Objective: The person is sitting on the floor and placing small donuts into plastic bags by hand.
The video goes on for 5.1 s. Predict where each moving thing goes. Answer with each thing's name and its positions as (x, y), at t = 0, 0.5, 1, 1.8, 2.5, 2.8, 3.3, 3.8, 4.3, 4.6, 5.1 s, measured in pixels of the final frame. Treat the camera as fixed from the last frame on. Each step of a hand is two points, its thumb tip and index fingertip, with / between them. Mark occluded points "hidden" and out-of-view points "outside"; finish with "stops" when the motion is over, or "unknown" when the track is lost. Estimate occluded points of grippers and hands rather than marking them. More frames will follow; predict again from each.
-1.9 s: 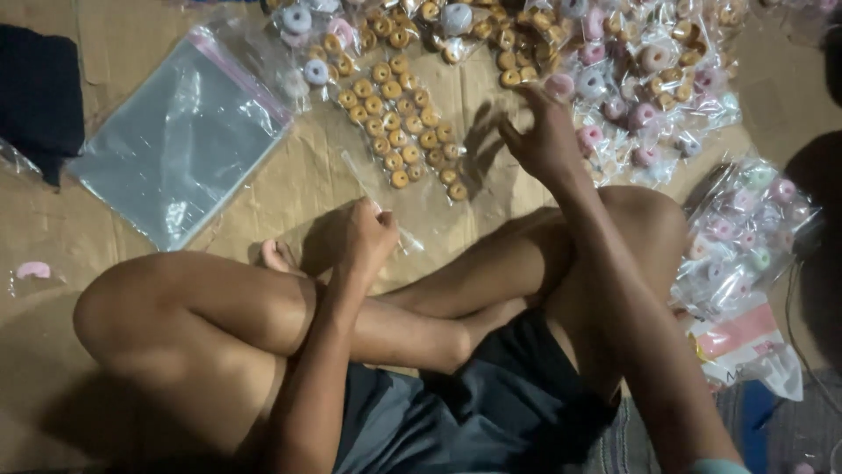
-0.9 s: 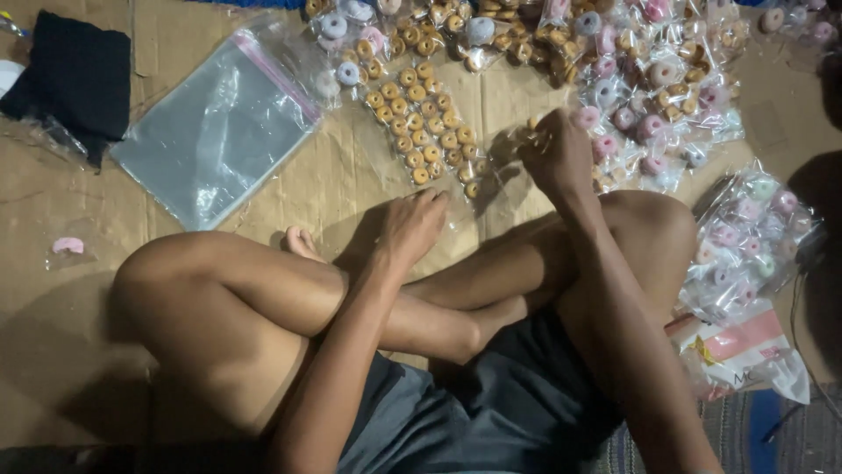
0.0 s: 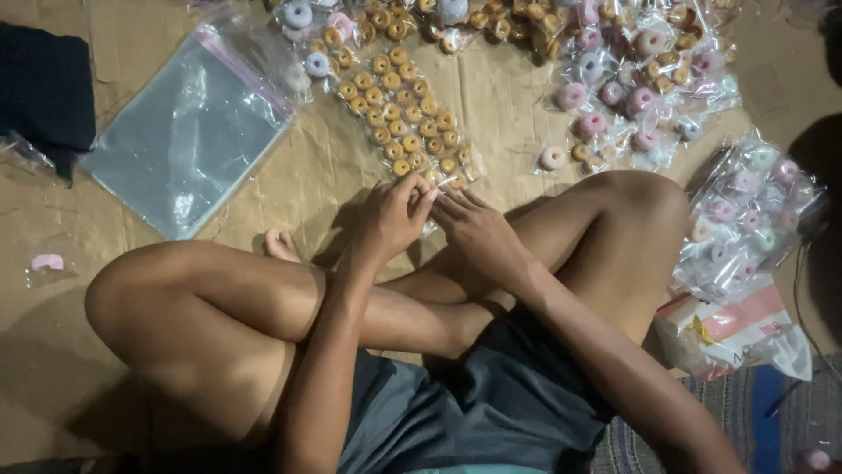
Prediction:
clear bag filled with brown donuts: (405, 128) (417, 136) (404, 136) (394, 135) (388, 147) (386, 138) (407, 149) (410, 144) (410, 152) (460, 156) (799, 221)
small packet of brown donuts: (445, 188) (432, 190) (423, 192) hidden hidden hidden hidden hidden hidden hidden hidden
left hand: (433, 199)/(425, 199) (374, 168)/(367, 177) (368, 178)/(363, 173) (384, 153)/(376, 160) (386, 187)/(383, 172) (397, 199)/(392, 175) (390, 204)/(374, 204) (359, 178)/(350, 169) (345, 150)/(334, 156) (380, 156)/(369, 157) (739, 228)/(689, 220)
right hand: (448, 231)/(429, 211) (447, 241)/(437, 210) (474, 167)/(486, 167) (470, 190)/(476, 187) (368, 92)/(372, 95) (351, 87)/(324, 54) (382, 85)/(382, 76) (448, 81)/(444, 80) (460, 96)/(459, 101) (509, 93)/(508, 95) outside/(831, 155)

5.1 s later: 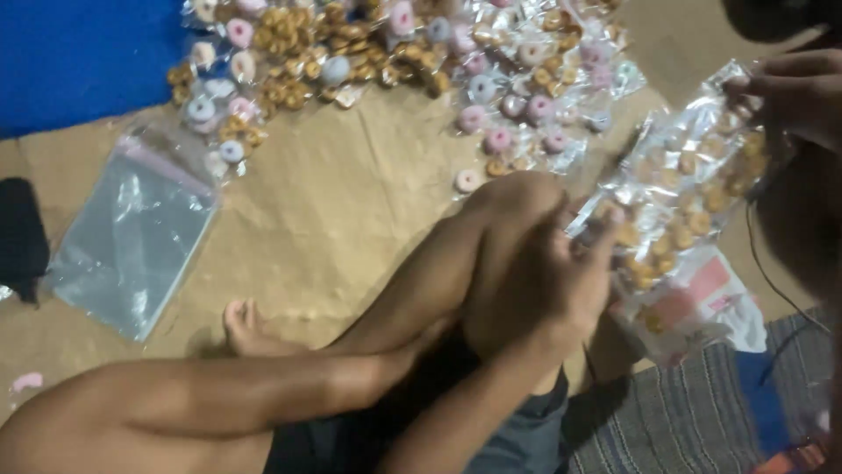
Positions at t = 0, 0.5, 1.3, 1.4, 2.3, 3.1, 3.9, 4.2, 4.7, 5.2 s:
clear bag filled with brown donuts: (684, 182) (700, 175) (624, 209) stops
single clear plastic bag: hidden hidden hidden hidden (94, 239) (117, 242) (107, 217) (85, 196) (74, 206) outside
left hand: (609, 208)/(583, 202) (643, 248)/(640, 239) (225, 278)/(226, 273) (193, 259)/(184, 248) (203, 191)/(204, 192) (179, 201)/(179, 201) (136, 199)/(125, 191) (61, 213)/(71, 203) (76, 244)/(63, 244) outside
right hand: (759, 87)/(739, 94) (713, 101)/(717, 106) (577, 104)/(611, 68) (517, 110)/(545, 60) (318, 200)/(329, 163) (315, 199)/(324, 168) (319, 195)/(330, 167) (318, 196)/(329, 165) (301, 204)/(311, 172) (301, 213)/(295, 177)

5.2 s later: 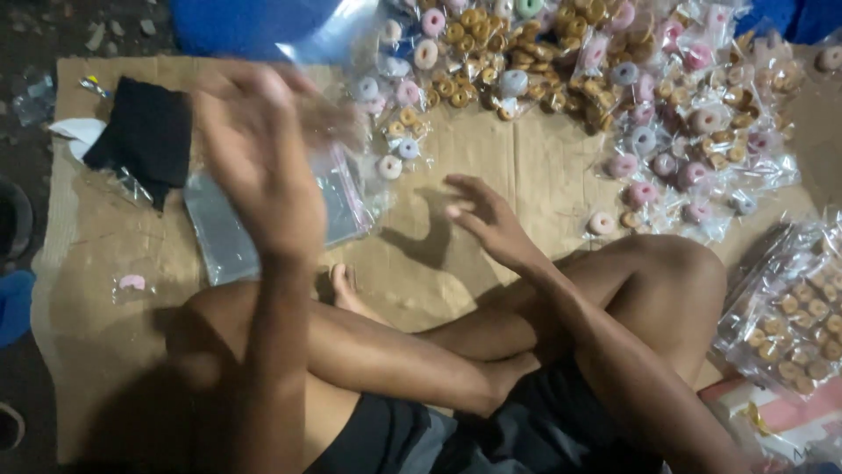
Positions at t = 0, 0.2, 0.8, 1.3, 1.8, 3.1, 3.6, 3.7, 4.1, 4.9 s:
single clear plastic bag: (316, 66) (404, 181) (412, 205) (451, 221) (460, 210) (463, 214) (466, 211) (467, 212) (466, 215) (459, 214)
left hand: (277, 80)/(274, 82) (360, 154)/(364, 158) (354, 136)/(334, 125) (483, 239)/(484, 193) (482, 221)/(489, 230) (470, 231)/(475, 207) (475, 241)/(476, 211) (470, 239)/(474, 222) (469, 235)/(467, 230) (480, 234)/(479, 212)
right hand: (451, 214)/(450, 180) (464, 208)/(438, 185) (468, 216)/(464, 218) (495, 192)/(496, 200) (540, 147)/(515, 172) (498, 203)/(501, 216) (813, 267)/outside outside outside (488, 215)/(480, 229)

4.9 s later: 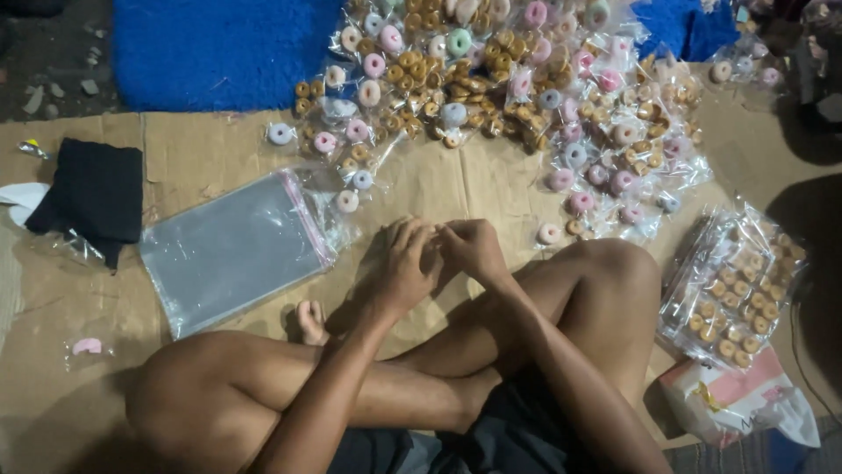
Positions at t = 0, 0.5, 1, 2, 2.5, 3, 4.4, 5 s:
small packet of brown donuts: hidden hidden (489, 131) (440, 262) (440, 242) (416, 227) (401, 183) (404, 187)
left hand: (438, 254)/(434, 233) (421, 240)/(426, 214) (420, 235)/(428, 221) (422, 234)/(426, 228) (430, 234)/(432, 226) (433, 235)/(437, 228) (434, 242)/(396, 211) (399, 257)/(396, 260)
right hand: (443, 234)/(437, 248) (472, 208)/(473, 208) (478, 155)/(480, 126) (442, 266)/(435, 259) (437, 246)/(438, 219) (434, 254)/(424, 228) (405, 237)/(412, 186) (400, 242)/(397, 209)

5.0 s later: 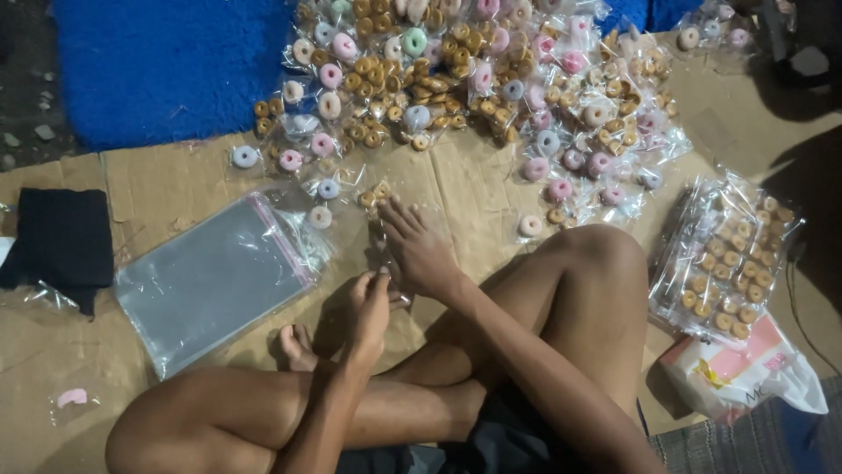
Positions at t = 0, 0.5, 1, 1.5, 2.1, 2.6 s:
left hand: (383, 267)/(382, 270) (377, 278)/(384, 286) (428, 262)/(428, 257) (429, 257)/(413, 256) (453, 279)/(448, 275) (362, 228)/(329, 226)
right hand: (378, 253)/(372, 221) (380, 231)/(380, 194) (386, 253)/(376, 211) (376, 257)/(376, 204) (379, 254)/(371, 206) (379, 238)/(393, 186)

